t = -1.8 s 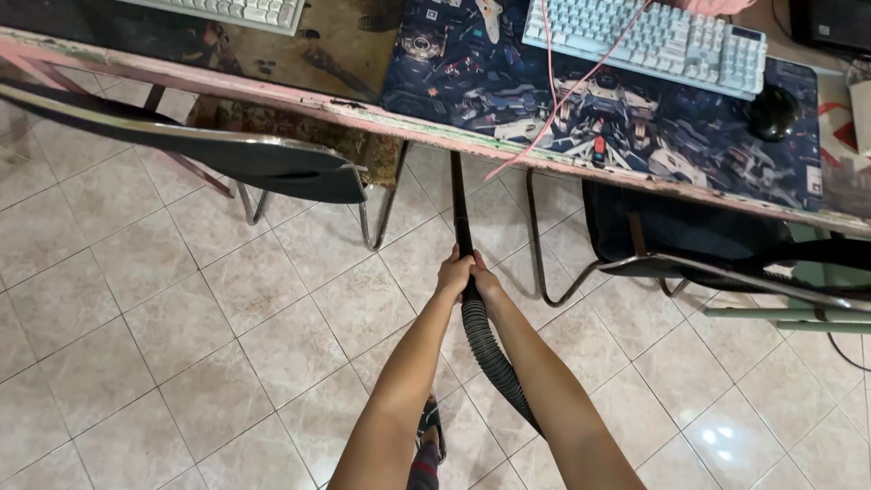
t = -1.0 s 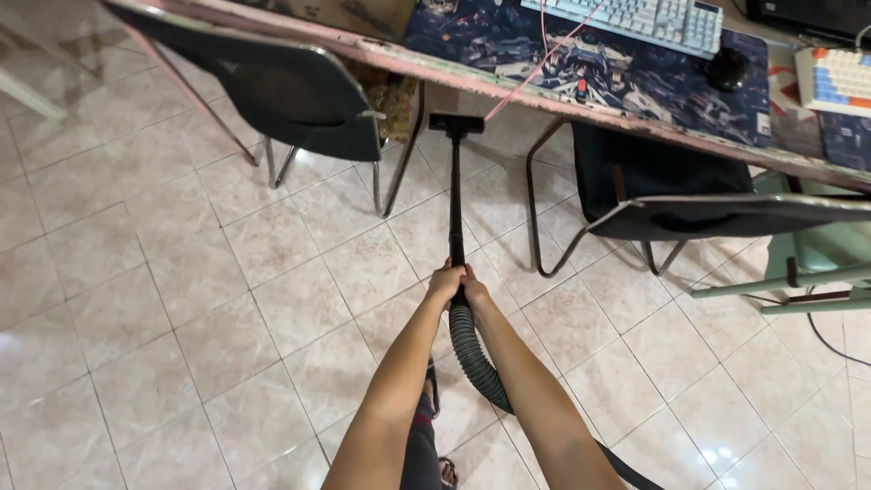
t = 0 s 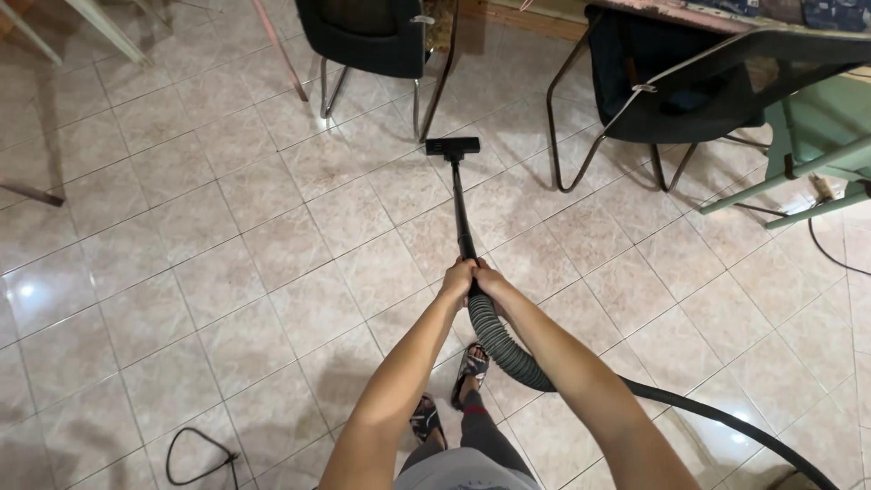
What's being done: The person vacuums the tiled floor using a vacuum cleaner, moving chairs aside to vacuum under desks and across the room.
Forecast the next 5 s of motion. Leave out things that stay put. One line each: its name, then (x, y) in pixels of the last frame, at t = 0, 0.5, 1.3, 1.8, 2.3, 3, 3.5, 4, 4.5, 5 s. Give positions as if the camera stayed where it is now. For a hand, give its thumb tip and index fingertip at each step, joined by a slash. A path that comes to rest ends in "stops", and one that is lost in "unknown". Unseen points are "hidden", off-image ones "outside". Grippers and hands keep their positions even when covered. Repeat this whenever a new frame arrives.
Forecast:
black vacuum wand with floor nozzle and hose: (465, 241) (418, 272) (341, 135) (343, 80) (357, 65) (386, 50) (442, 70) (475, 56) (517, 34) (489, 62)
black chair with floral seat cushion: (370, 30) (370, 30) (370, 30) (376, 22) (371, 39) (416, 63) (447, 78) (489, 69) (531, 61) (526, 36)
left hand: (473, 263)/(477, 261) (419, 300)/(429, 267) (411, 152)/(420, 142) (404, 97)/(412, 88) (410, 92)/(418, 87) (420, 66)/(429, 1) (476, 81)/(481, 25) (511, 68)/(524, 12) (550, 54)/outside (512, 89)/(523, 73)
right hand: (473, 267)/(466, 257) (428, 306)/(431, 296) (491, 80)/(500, 53) outside outside (502, 5)/outside (555, 20)/(561, 4) (597, 22)/(606, 10) (643, 16)/(653, 5) (528, 73)/(528, 95)

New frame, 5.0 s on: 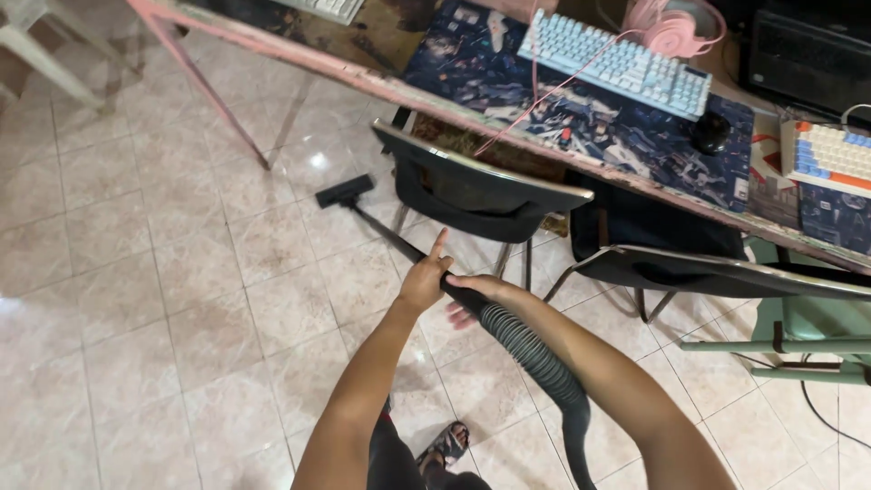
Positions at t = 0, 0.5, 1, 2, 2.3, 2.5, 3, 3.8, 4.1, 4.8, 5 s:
black vacuum wand with floor nozzle and hose: (412, 253) (328, 318) (277, 348) (333, 211) (342, 171) (348, 141) (358, 121) (283, 226) (236, 270) (243, 208) (256, 177)
left hand: (438, 282)/(451, 265) (331, 328)/(339, 334) (290, 375)/(288, 383) (345, 239)/(342, 244) (348, 193)/(345, 195) (352, 160)/(349, 166) (363, 136)/(366, 142) (282, 251)/(288, 255) (247, 294)/(252, 294) (242, 227)/(254, 229) (259, 197)/(269, 196)
right hand: (452, 279)/(453, 296) (328, 342)/(329, 352) (273, 387)/(271, 392) (336, 243)/(331, 245) (345, 201)/(340, 201) (351, 169)/(345, 173) (355, 141)/(353, 141) (278, 255)/(277, 251) (222, 302)/(220, 297) (229, 233)/(238, 228) (239, 199)/(249, 193)

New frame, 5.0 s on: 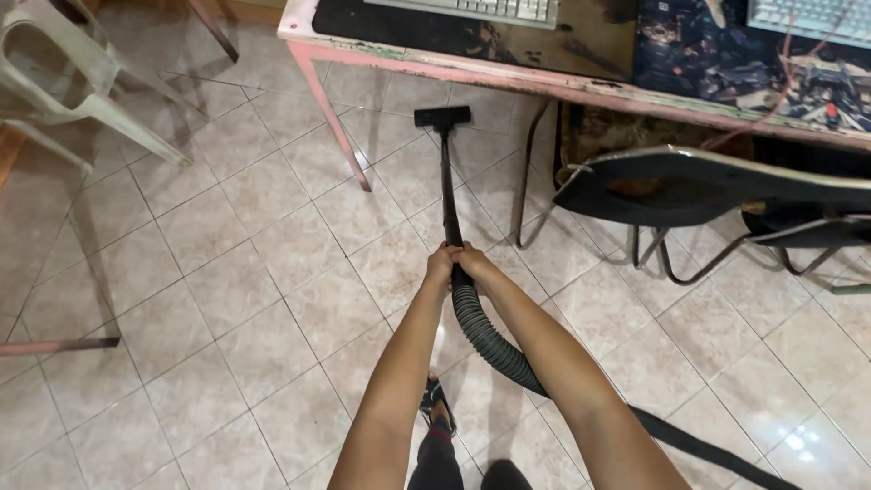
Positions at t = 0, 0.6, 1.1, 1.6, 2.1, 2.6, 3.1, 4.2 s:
black vacuum wand with floor nozzle and hose: (452, 225) (450, 127) (435, 125) (414, 203) (417, 298) (449, 413) (450, 451) (544, 424)
left hand: (458, 246)/(454, 239) (461, 146)/(447, 142) (444, 142)/(430, 138) (423, 227)/(411, 217) (431, 326)/(417, 311) (466, 445)/(462, 431) (471, 467)/(475, 481) (545, 417)/(558, 416)
right hand: (453, 256)/(452, 244) (457, 151)/(453, 142) (438, 150)/(435, 145) (417, 231)/(414, 220) (422, 334)/(418, 321) (465, 455)/(455, 440) outside/(463, 489) outside/(578, 487)

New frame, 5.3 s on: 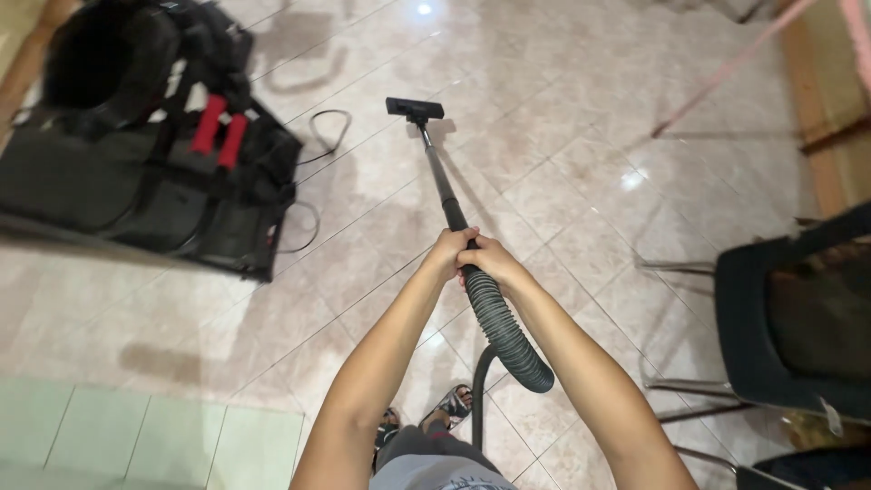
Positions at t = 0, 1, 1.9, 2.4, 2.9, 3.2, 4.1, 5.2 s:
black vacuum wand with floor nozzle and hose: (452, 211) (389, 289) (368, 238) (383, 305) (409, 347) (386, 326) (422, 335) (536, 404)
left hand: (475, 227)/(478, 240) (399, 312)/(412, 309) (384, 258)/(371, 252) (403, 324)/(393, 312) (428, 371)/(431, 356) (401, 350)/(408, 337) (438, 355)/(445, 342) (551, 425)/(562, 414)
right hand: (459, 260)/(458, 256) (395, 341)/(397, 324) (378, 275)/(375, 262) (398, 353)/(396, 337) (433, 398)/(434, 366) (407, 380)/(409, 348) (450, 378)/(444, 343) (572, 452)/(555, 407)

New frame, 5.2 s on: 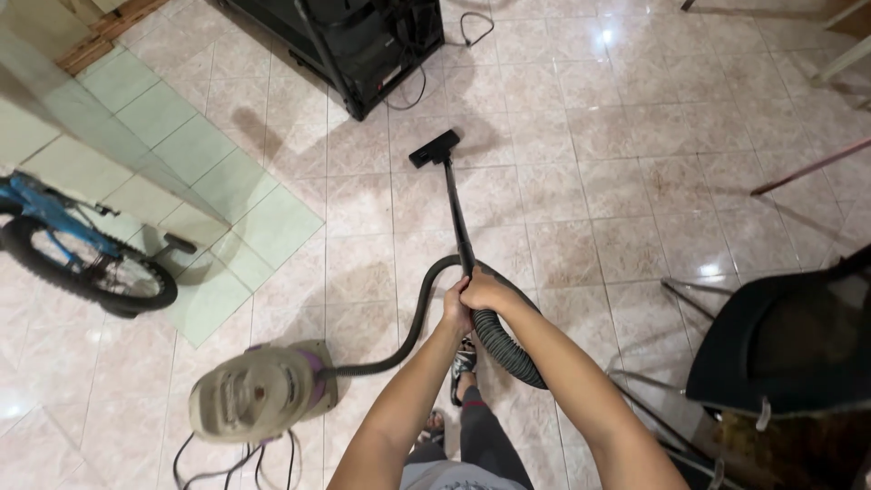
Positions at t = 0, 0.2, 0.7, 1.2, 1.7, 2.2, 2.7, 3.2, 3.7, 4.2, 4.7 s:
black vacuum wand with floor nozzle and hose: (464, 250) (470, 276) (461, 345) (402, 268) (400, 256) (441, 311) (463, 344) (490, 277) (521, 198) (543, 165) (536, 210)
left hand: (466, 277)/(480, 277) (472, 303)/(487, 304) (470, 381)/(489, 376) (411, 294)/(423, 291) (419, 288)/(415, 285) (458, 349)/(458, 352) (472, 393)/(469, 384) (494, 314)/(485, 313) (527, 232)/(517, 233) (548, 185)/(542, 180) (536, 234)/(537, 232)
right hand: (466, 294)/(478, 267) (473, 322)/(486, 294) (474, 408)/(485, 367) (413, 318)/(422, 291) (413, 302)/(413, 294) (455, 352)/(449, 365) (468, 408)/(457, 411) (484, 323)/(476, 329) (517, 237)/(511, 241) (539, 193)/(549, 185) (527, 241)/(537, 229)

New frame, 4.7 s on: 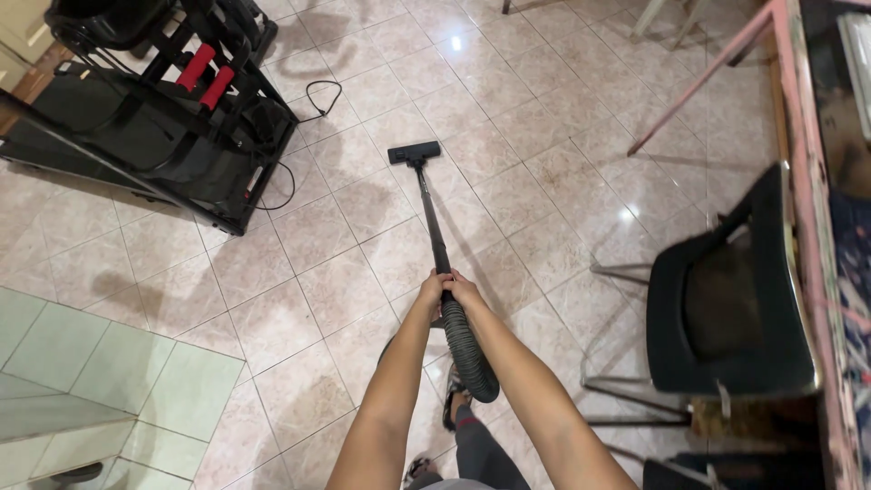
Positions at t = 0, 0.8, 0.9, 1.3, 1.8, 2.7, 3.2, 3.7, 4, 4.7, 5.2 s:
black vacuum wand with floor nozzle and hose: (440, 250) (454, 379) (459, 400) (471, 478) outside (459, 381) (454, 285) (468, 196) (475, 178) (475, 245) (511, 330)
left hand: (448, 275)/(449, 270) (468, 415)/(469, 405) (471, 440)/(471, 428) outside outside (463, 411)/(463, 408) (457, 312)/(457, 310) (472, 217)/(468, 215) (481, 198)/(479, 196) (477, 272)/(479, 269) (515, 361)/(515, 357)
right hand: (443, 284)/(447, 265) (457, 421)/(466, 392) (464, 446)/(467, 414) outside outside (458, 423)/(453, 411) (450, 321)/(451, 308) (464, 227)/(471, 215) (477, 208)/(480, 195) (471, 279)/(481, 261) (507, 371)/(511, 348)

